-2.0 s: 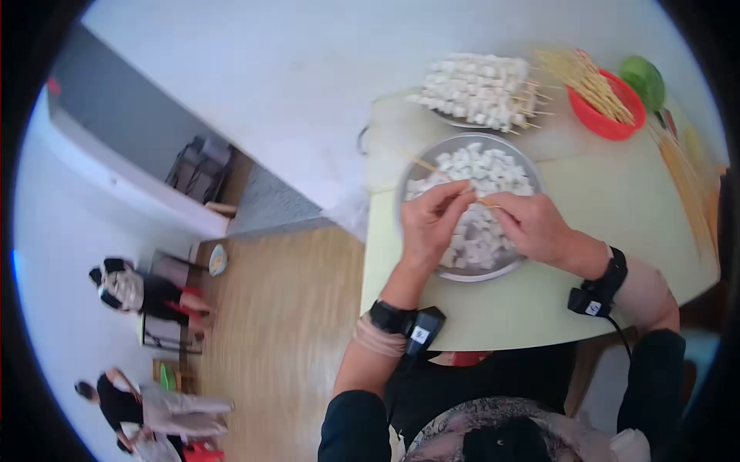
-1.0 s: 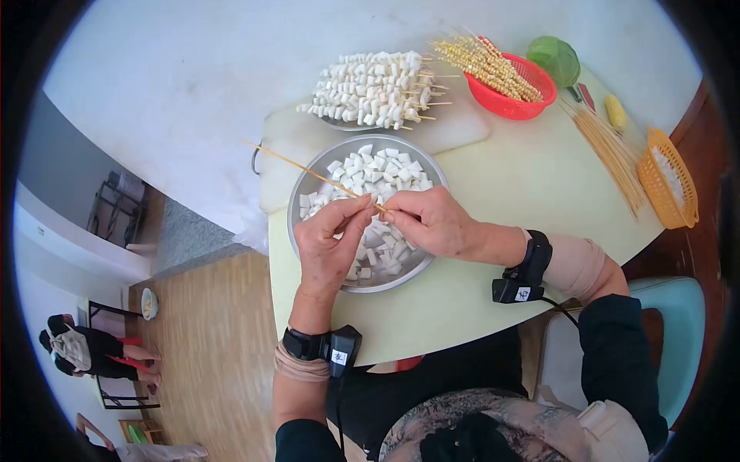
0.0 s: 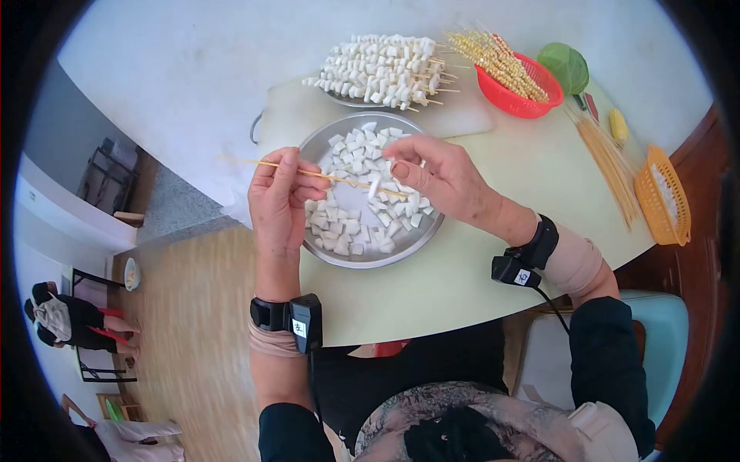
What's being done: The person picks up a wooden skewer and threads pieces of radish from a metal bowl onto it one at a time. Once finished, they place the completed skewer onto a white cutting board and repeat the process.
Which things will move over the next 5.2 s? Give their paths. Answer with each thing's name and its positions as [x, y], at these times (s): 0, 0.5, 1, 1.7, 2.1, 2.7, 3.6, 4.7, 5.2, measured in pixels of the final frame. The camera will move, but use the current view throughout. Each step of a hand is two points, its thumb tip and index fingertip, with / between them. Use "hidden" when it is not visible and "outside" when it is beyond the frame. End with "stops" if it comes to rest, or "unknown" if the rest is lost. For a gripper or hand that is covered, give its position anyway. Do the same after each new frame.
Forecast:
wooden skewer: [324, 177] [362, 130] [338, 133] [383, 116] [359, 176] [339, 175] [333, 173] [345, 175] [339, 176]
white radish piece: [373, 188] [405, 160] hidden hidden [400, 213] [398, 194] [392, 188] [392, 192] [384, 198]
white radish piece: hidden hidden hidden hidden hidden [292, 156] [271, 155] [276, 153] [276, 151]
left hand: [286, 155]/[299, 148] [299, 160]/[300, 157] [324, 191]/[323, 182] [315, 171]/[315, 165] [309, 164]/[308, 156] [290, 159]/[292, 151] [271, 158]/[272, 152] [278, 158]/[274, 147] [277, 158]/[274, 144]
right hand: [392, 171]/[389, 156] [408, 167]/[384, 142] [399, 176]/[378, 157] [430, 164]/[416, 141] [416, 237]/[402, 215] [410, 202]/[379, 182] [403, 196]/[374, 184] [407, 199]/[379, 188] [402, 207]/[376, 194]

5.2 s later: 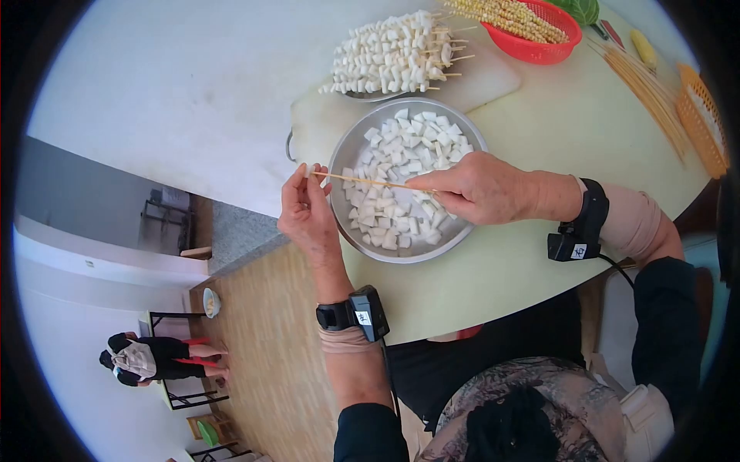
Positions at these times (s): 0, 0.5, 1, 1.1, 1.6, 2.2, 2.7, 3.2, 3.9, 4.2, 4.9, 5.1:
wooden skewer: [373, 182] [375, 172] [376, 163] [366, 162] [378, 160] [348, 162] [347, 161] [347, 162] [347, 159] [376, 156] [382, 135] [391, 135]
white radish piece: [424, 193] [423, 184] hidden hidden hidden [415, 178] [412, 178] [409, 177] [403, 177] [422, 188] [424, 160] [424, 152]
white radish piece: [309, 171] [352, 164] [411, 170] [409, 170] [396, 168] [381, 167] [403, 172] [397, 169] [393, 170] hidden hidden hidden
left hand: [311, 178]/[305, 165] [344, 176]/[337, 161] [405, 184]/[404, 163] [401, 184]/[401, 165] [354, 181]/[345, 170] [380, 177]/[368, 164] [403, 183]/[394, 170] [396, 181]/[391, 167] [392, 179]/[388, 167] [409, 187]/[406, 177] [425, 229]/[426, 218] [426, 223]/[430, 212]
right hand: [444, 198]/[415, 191] [437, 192]/[406, 174] [434, 183]/[402, 151] [432, 186]/[405, 155] [429, 176]/[414, 168] [425, 187]/[433, 195] [425, 187]/[435, 197] [423, 184]/[424, 197] [416, 184]/[415, 194] [409, 172]/[401, 166] [420, 148]/[406, 153] [428, 157]/[409, 153]

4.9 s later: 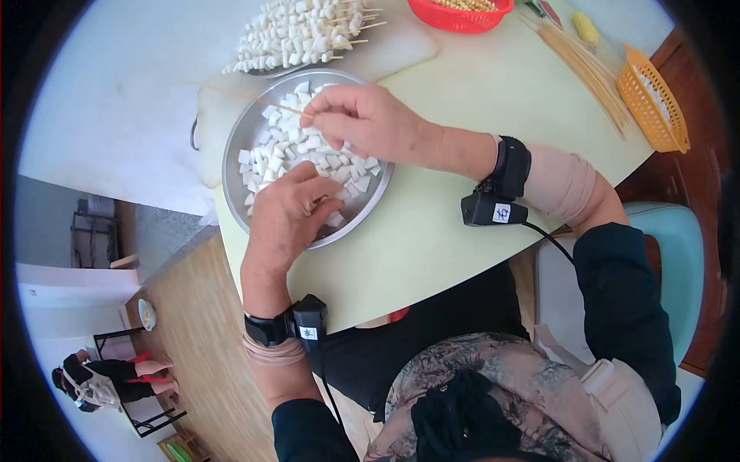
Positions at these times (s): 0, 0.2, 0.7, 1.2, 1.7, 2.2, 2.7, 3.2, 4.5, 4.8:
wooden skewer: [277, 106] [288, 106] [265, 149] [267, 160] [266, 161] [269, 162] [268, 163] [270, 154] [255, 144] [258, 142]
white radish piece: [324, 130] [324, 122] [327, 148] [324, 159] [326, 160] [327, 163] [326, 165] [325, 159] stops
white radish piece: hidden [344, 189] [213, 157] [199, 161] [197, 163] [198, 158] [198, 159] [236, 144] [251, 139] [275, 142]
left hand: [332, 207]/[332, 195] [332, 200]/[335, 187] [212, 163]/[210, 157] [202, 168]/[200, 164] [201, 167]/[199, 164] [201, 166]/[196, 160] [198, 168]/[193, 159] [236, 156]/[229, 148] [243, 149]/[239, 142] [276, 149]/[269, 144]
right hand: [319, 117]/[305, 125] [328, 126]/[309, 124] [337, 153]/[304, 146] [342, 161]/[314, 155] [343, 162]/[316, 157] [343, 165]/[317, 159] [341, 165]/[314, 159] [340, 162]/[312, 153] [332, 162]/[340, 166] [334, 165]/[339, 167]

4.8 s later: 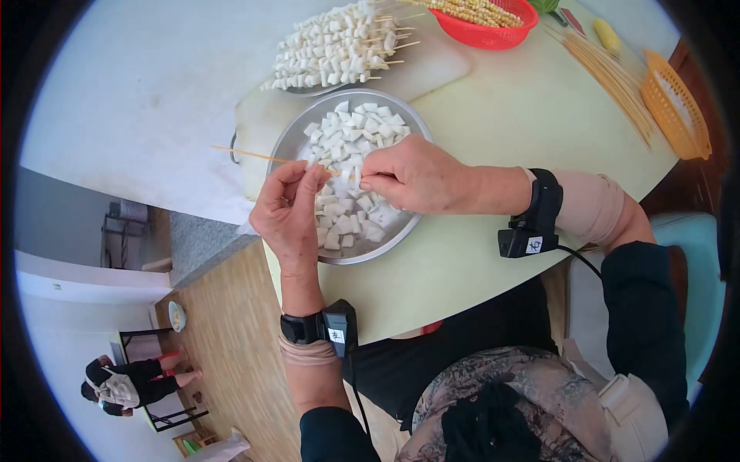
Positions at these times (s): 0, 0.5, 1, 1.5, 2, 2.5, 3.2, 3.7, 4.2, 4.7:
wooden skewer: [296, 163] [297, 160] [299, 159] [299, 127] [291, 136] [280, 173] [278, 189] stops
white radish piece: [357, 177] [356, 175] [357, 176] [355, 147] [353, 152] [354, 175] [354, 183] stops
white radish piece: [347, 174] [345, 172] [347, 173] [345, 144] [343, 150] [345, 174] [345, 183] stops
white radish piece: [312, 163] [331, 165] [335, 166] [332, 139] [328, 145] [330, 174] [330, 183] stops
white radish piece: hidden hidden hidden hidden [311, 169] [226, 182] [207, 198] [203, 200] [204, 197] [204, 194]
left hand: [313, 170]/[306, 164] [331, 173]/[324, 167] [334, 173]/[328, 168] [303, 202]/[294, 185] [310, 190]/[307, 166] [223, 192]/[220, 183] [206, 203]/[203, 196] [205, 204]/[198, 199] [203, 203]/[197, 197] [204, 201]/[200, 194]
right hand: [369, 186]/[375, 188] [366, 184]/[374, 185] [367, 184]/[371, 182] [366, 156]/[368, 164] [366, 164]/[365, 169] [369, 185]/[371, 183] [371, 188]/[376, 187] stops

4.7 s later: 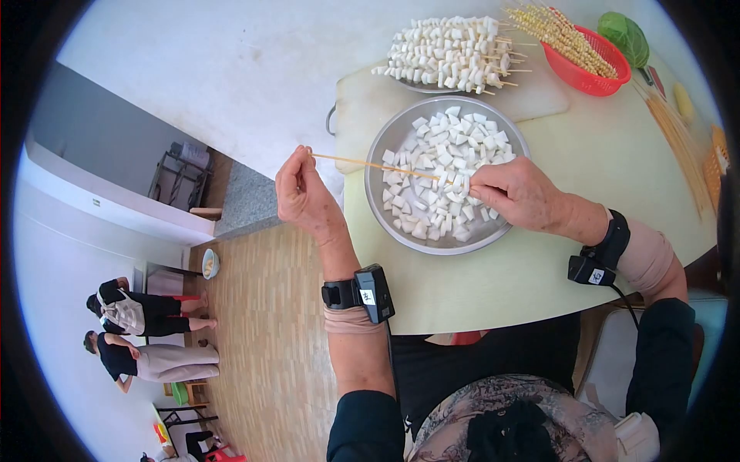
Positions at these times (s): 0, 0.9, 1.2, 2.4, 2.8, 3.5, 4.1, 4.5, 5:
wooden skewer: [391, 169] [388, 170] [388, 173] [409, 162] [406, 147] [414, 145] [412, 141] [395, 152] [390, 170]
white radish piece: [465, 184] [464, 184] [464, 186] [463, 185] [468, 175] [467, 166] [467, 163] [465, 172] [463, 184]
white radish piece: [457, 181] [456, 182] [456, 184] [454, 181] [459, 172] [459, 164] [459, 160] [457, 169] [455, 183]
white radish piece: [443, 178] [442, 178] [442, 181] [441, 175] [446, 166] [446, 159] [446, 155] [445, 166] [442, 179]
white radish piece: [308, 150] [299, 155] [299, 161] [379, 146] [428, 155] [434, 153] [436, 150] [433, 163] [431, 176]
white radish piece: hidden hidden hidden hidden hidden hidden [439, 199] [336, 148] [306, 157]
left hand: [306, 157]/[304, 149] [289, 158]/[304, 149] [297, 160]/[306, 151] [363, 142]/[388, 138] [414, 149]/[433, 147] [418, 151]/[434, 154] [431, 202]/[437, 189] [336, 151]/[333, 146] [312, 159]/[306, 154]
right hand: [478, 193]/[481, 192] [478, 194]/[484, 192] [477, 194]/[485, 194] [475, 195]/[485, 196] [479, 184]/[488, 187] [479, 181]/[486, 185] [479, 174]/[481, 174] [478, 182]/[480, 182] [477, 190]/[478, 190]

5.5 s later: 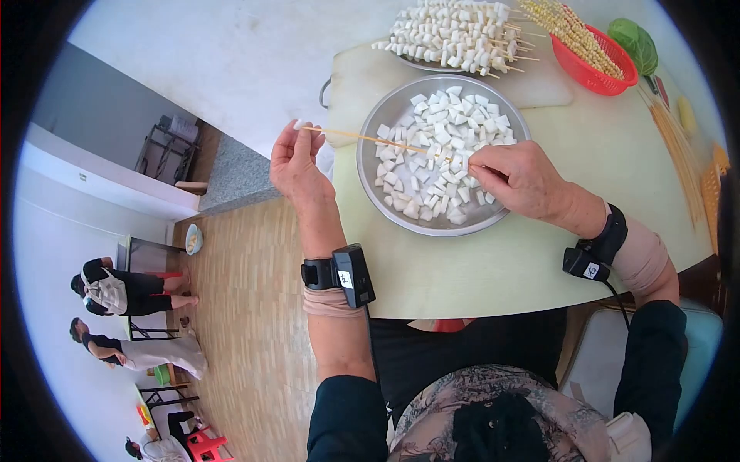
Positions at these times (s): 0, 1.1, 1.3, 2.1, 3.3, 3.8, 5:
wooden skewer: [387, 142] [388, 142] [389, 143] [399, 140] [422, 129] [426, 132] hidden
white radish piece: [298, 125] [298, 122] [301, 121] [310, 115] [420, 130] hidden hidden
left hand: [304, 128]/[296, 122] [300, 125]/[296, 120] [301, 126]/[298, 121] [314, 117]/[309, 117] [415, 130]/[413, 122] [419, 131]/[418, 121] [266, 136]/[306, 108]
right hand: [478, 171]/[482, 172] [482, 174]/[486, 177] [482, 177]/[486, 180] [481, 174]/[485, 178] [478, 167]/[486, 173] [476, 160]/[477, 162] [490, 141]/[481, 141]

